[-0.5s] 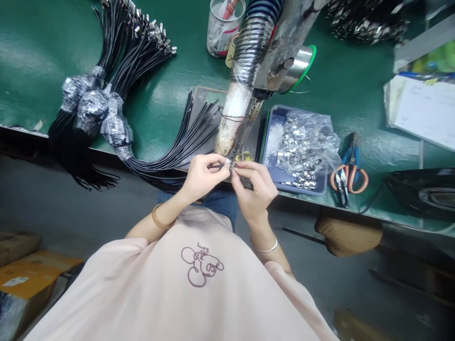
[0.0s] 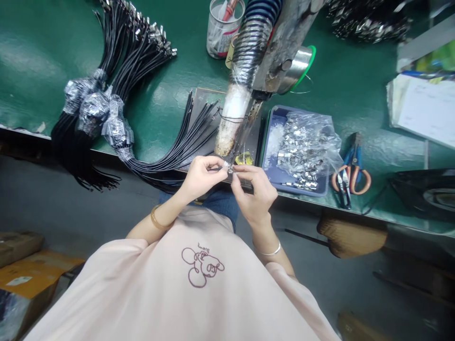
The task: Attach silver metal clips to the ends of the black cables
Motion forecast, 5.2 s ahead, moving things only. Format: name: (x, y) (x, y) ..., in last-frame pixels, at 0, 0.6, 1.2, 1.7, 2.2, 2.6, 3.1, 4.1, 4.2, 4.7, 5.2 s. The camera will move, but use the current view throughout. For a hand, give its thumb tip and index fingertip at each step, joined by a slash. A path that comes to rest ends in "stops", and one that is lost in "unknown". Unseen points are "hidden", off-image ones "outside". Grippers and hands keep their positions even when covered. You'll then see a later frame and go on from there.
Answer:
black cable: (171, 179) (168, 186) (171, 181) (170, 180) (170, 180) (169, 181) (169, 186) (166, 193) (167, 193) (169, 192) (165, 189)
silver metal clip: (230, 170) (230, 175) (231, 169) (231, 166) (229, 167) (230, 169) (235, 172) (231, 178) (230, 179) (234, 191) (230, 184)
left hand: (228, 171)/(227, 175) (231, 179)/(225, 184) (227, 172)/(226, 176) (229, 170)/(226, 173) (227, 170)/(224, 174) (226, 170)/(224, 174) (230, 178)/(226, 177) (224, 183)/(227, 183) (223, 184)/(227, 184) (230, 193)/(227, 200) (233, 187)/(223, 188)
right hand: (234, 174)/(232, 178) (233, 175)/(233, 179) (233, 174)/(229, 176) (233, 172)/(229, 176) (232, 172)/(230, 176) (231, 174)/(229, 179) (240, 172)/(240, 178) (235, 179)/(235, 186) (230, 182)/(230, 188) (271, 164)/(275, 169) (286, 162)/(288, 171)

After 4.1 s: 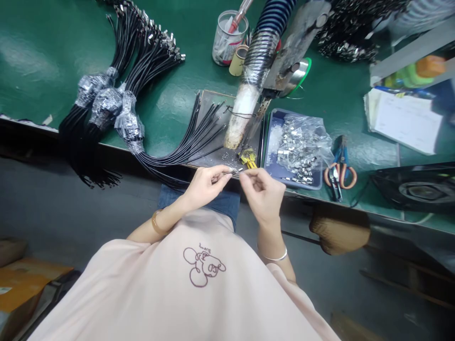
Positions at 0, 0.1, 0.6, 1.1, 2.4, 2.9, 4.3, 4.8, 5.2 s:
black cable: (175, 187) (175, 186) (176, 186) (176, 180) (179, 184) (178, 185) (177, 185) (177, 178) (177, 177)
silver metal clip: (238, 171) (237, 173) (240, 185) (238, 175) (242, 168) (241, 168) (241, 169) (238, 166) (236, 164)
left hand: (232, 176)/(233, 177) (231, 177)/(233, 178) (237, 186)/(233, 194) (242, 178)/(231, 181) (231, 175)/(227, 179) (232, 176)/(227, 179) (236, 174)/(236, 174) (237, 170)/(235, 171) (238, 169)/(235, 170)
right hand: (242, 172)/(242, 179) (237, 175)/(237, 181) (272, 161)/(275, 166) (286, 158)/(288, 166) (242, 169)/(239, 179) (243, 170)/(239, 180) (271, 170)/(270, 165) (253, 170)/(253, 173) (258, 170)/(258, 174)

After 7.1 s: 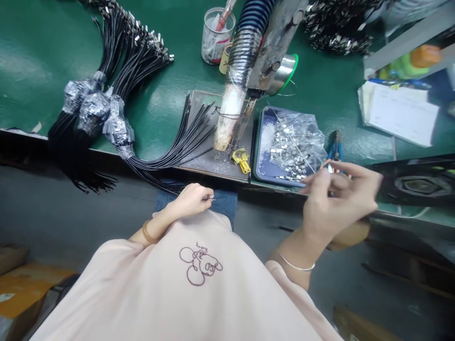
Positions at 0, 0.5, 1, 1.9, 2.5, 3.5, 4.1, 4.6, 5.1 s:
silver metal clip: hidden hidden hidden (252, 173) (233, 170) (227, 176) (231, 168) (230, 173) (232, 173)
left hand: (209, 200)/(208, 206) (219, 187)/(212, 190) (218, 200)/(216, 203) (228, 173)/(222, 173) (231, 174)/(223, 173) (225, 180)/(224, 186) (227, 175)/(220, 182) (232, 171)/(219, 177) (234, 171)/(222, 178)
right hand: (316, 170)/(321, 170) (287, 172)/(290, 173) (285, 175)/(288, 174) (256, 172)/(261, 177) (238, 175)/(236, 178) (232, 180)/(227, 183) (235, 172)/(233, 175) (238, 175)/(236, 178) (242, 175)/(241, 176)

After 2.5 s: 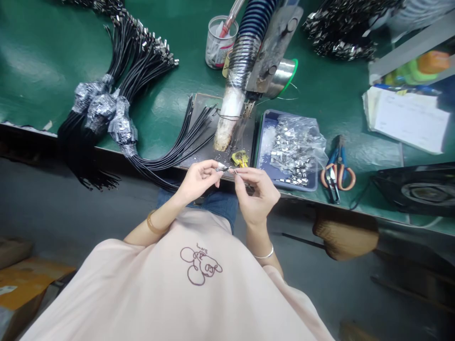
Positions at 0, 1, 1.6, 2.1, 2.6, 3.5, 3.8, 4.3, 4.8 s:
silver metal clip: (232, 170) (227, 176) (231, 169) (229, 173) (232, 173) (228, 163) stops
left hand: (230, 175)/(223, 173) (224, 181)/(224, 187) (226, 175)/(219, 182) (230, 171)/(218, 177) (233, 172)/(222, 178) (231, 165)/(225, 169) (233, 162)/(226, 168) (233, 161)/(226, 165) (230, 166)/(225, 167)
right hand: (237, 176)/(235, 179) (231, 181)/(227, 184) (235, 173)/(232, 175) (237, 176)/(235, 179) (241, 176)/(240, 177) (234, 173)/(228, 176) (234, 171)/(229, 174) (234, 169)/(229, 173) (232, 170)/(230, 177)

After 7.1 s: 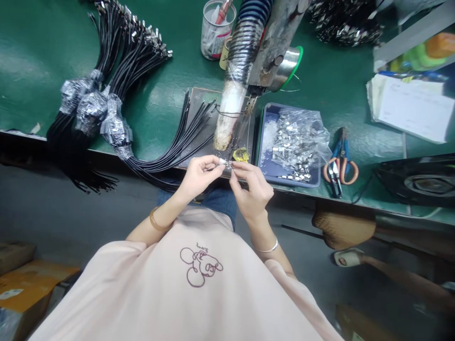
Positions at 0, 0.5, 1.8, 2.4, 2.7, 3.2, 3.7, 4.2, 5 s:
silver metal clip: (229, 165) (229, 161) (229, 169) (232, 174) (230, 170) (229, 171) (233, 173) (230, 171) (229, 172)
left hand: (235, 168)/(225, 170) (234, 163)/(225, 167) (234, 169)/(223, 172) (232, 175)/(220, 177) (232, 175)/(223, 175) (232, 173)/(222, 178) (233, 176)/(225, 176) stops
right hand: (234, 172)/(229, 174) (234, 167)/(229, 169) (233, 171)/(233, 176) (238, 174)/(237, 180) (235, 173)/(234, 178) (234, 176)/(232, 180) (238, 177)/(238, 180) (234, 176)/(232, 181) (234, 177)/(231, 180)

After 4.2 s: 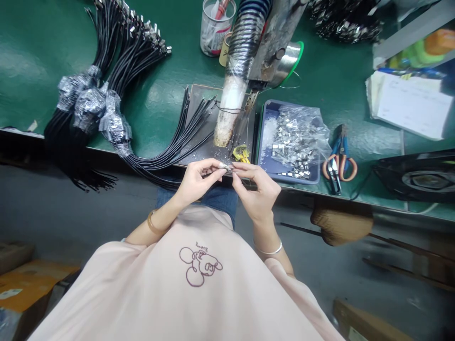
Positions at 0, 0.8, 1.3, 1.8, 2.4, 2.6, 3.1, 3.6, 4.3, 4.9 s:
left hand: (231, 172)/(225, 173) (233, 174)/(226, 173) (233, 174)/(226, 173) (232, 176)/(220, 170) (231, 177)/(222, 177) (231, 179)/(223, 178) (228, 175)/(221, 180) (227, 178)/(224, 185) (224, 176)/(221, 179) (224, 176)/(222, 183)

